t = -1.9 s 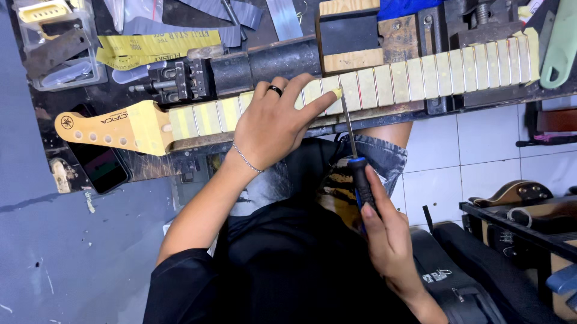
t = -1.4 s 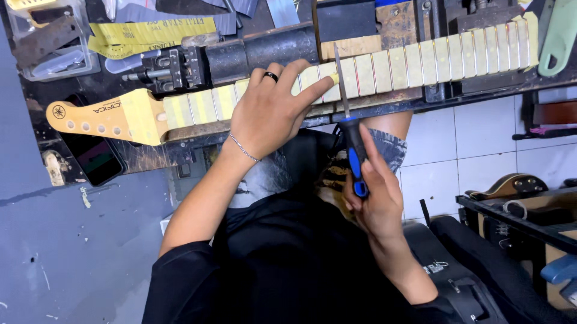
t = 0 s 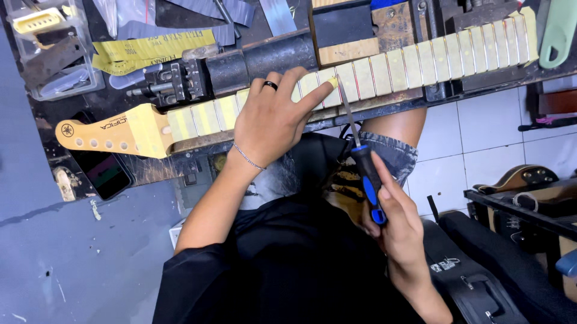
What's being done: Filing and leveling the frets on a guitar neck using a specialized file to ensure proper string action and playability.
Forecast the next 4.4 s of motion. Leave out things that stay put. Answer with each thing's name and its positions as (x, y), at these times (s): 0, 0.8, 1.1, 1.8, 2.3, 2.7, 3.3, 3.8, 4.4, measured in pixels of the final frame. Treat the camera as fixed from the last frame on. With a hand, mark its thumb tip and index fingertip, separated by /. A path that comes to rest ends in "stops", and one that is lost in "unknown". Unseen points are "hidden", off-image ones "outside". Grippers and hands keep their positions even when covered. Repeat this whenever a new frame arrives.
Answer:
fret file with black and blue handle: (360, 150) (350, 146) (353, 148) (349, 134) (351, 146) (349, 134) (356, 149) (360, 141) (357, 149)
right hand: (379, 184)/(373, 148) (353, 190)/(360, 159) (356, 193)/(364, 162) (354, 186)/(363, 150) (358, 190)/(365, 152) (356, 189)/(364, 153) (375, 190)/(372, 158) (384, 180)/(375, 146) (379, 189)/(372, 157)

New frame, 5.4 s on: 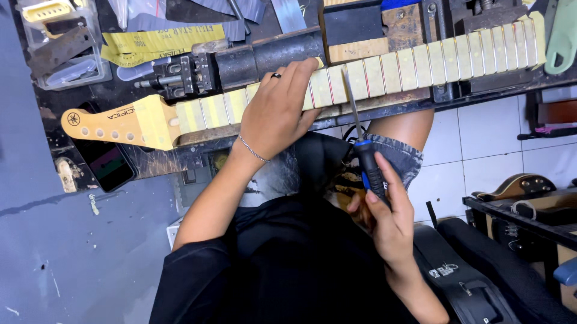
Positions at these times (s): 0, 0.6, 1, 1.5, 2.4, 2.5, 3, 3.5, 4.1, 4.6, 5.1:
fret file with black and blue handle: (362, 144) (345, 155) (345, 156) (343, 148) (341, 125) (343, 128) (342, 131) (340, 151) (338, 150) (338, 127) (342, 153)
left hand: (318, 107)/(315, 64) (307, 109)/(317, 91) (305, 109)/(317, 91) (306, 107)/(318, 90) (306, 105)/(318, 90) (307, 103)/(316, 88) (307, 105)/(318, 92) (309, 105)/(316, 86) stops
right hand: (373, 191)/(383, 153) (349, 195)/(356, 157) (352, 200)/(358, 160) (349, 193)/(356, 153) (346, 178)/(353, 139) (352, 172)/(357, 134) (357, 177)/(354, 141) (338, 196)/(349, 164) (336, 193)/(349, 159) (337, 177)/(350, 142) (340, 197)/(353, 160)

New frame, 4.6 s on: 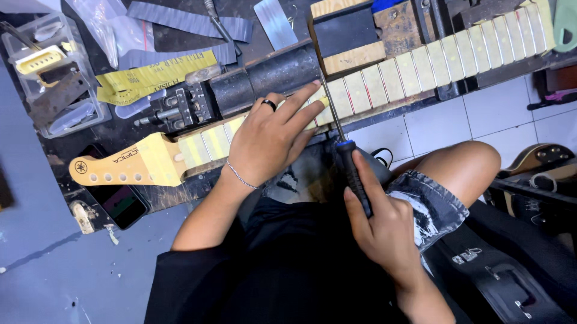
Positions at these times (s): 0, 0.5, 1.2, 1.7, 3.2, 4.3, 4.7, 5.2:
fret file with black and blue handle: (344, 145) (353, 170) (351, 167) (347, 148) (360, 170) (356, 157) (351, 138) (356, 175)
right hand: (350, 196)/(359, 160) (357, 215)/(365, 177) (357, 213)/(365, 172) (354, 203)/(361, 162) (383, 212)/(377, 169) (383, 198)/(367, 161) (381, 180)/(366, 140) (365, 224)/(369, 189)

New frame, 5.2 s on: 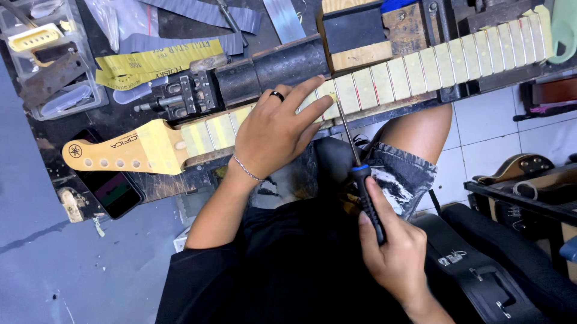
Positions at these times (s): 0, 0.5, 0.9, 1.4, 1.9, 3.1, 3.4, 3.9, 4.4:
fret file with black and blue handle: (360, 168) (353, 164) (354, 163) (373, 162) (348, 170) (346, 168) (343, 168) (336, 157) (331, 134)
left hand: (316, 117)/(325, 103) (317, 116)/(322, 103) (314, 118)/(322, 104) (312, 120)/(319, 103) (314, 124)/(304, 92) (307, 130)/(305, 109) (297, 119)/(306, 106) stops
right hand: (367, 217)/(372, 183) (354, 204)/(350, 171) (357, 203)/(352, 170) (376, 207)/(385, 168) (363, 214)/(362, 173) (363, 214)/(363, 174) (352, 215)/(354, 177) (346, 205)/(348, 167) (342, 186)/(343, 147)

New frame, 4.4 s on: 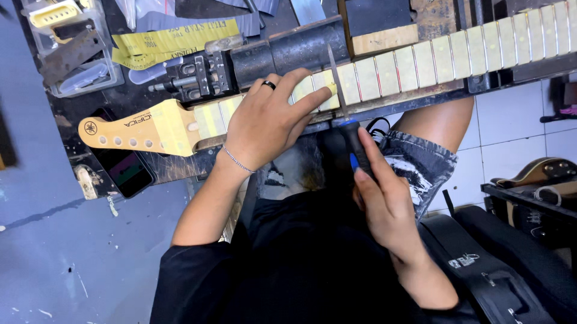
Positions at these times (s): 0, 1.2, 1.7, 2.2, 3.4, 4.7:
fret file with black and blue handle: (348, 122) (349, 129) (350, 128) (355, 128) (347, 148) (340, 131)
right hand: (357, 178)/(360, 137) (357, 182)/(363, 140) (360, 177)/(365, 137) (358, 179)/(364, 137) (349, 194)/(355, 160) (341, 183)/(344, 144)

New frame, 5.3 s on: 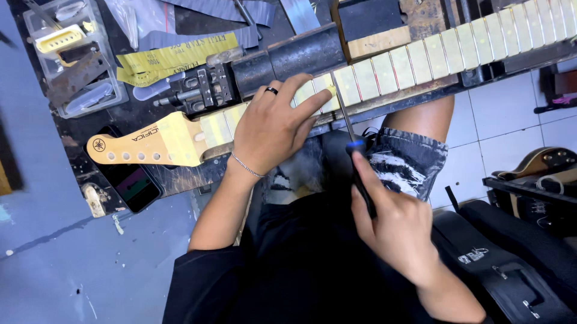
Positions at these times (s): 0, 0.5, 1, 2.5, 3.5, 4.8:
fret file with black and blue handle: (354, 144) (357, 117) (359, 148) (361, 149) (357, 131) (363, 144)
right hand: (359, 191)/(360, 157) (362, 169)/(365, 128) (370, 193)/(369, 155) (375, 194)/(372, 156) (388, 177)/(376, 142) (387, 181)/(378, 145)

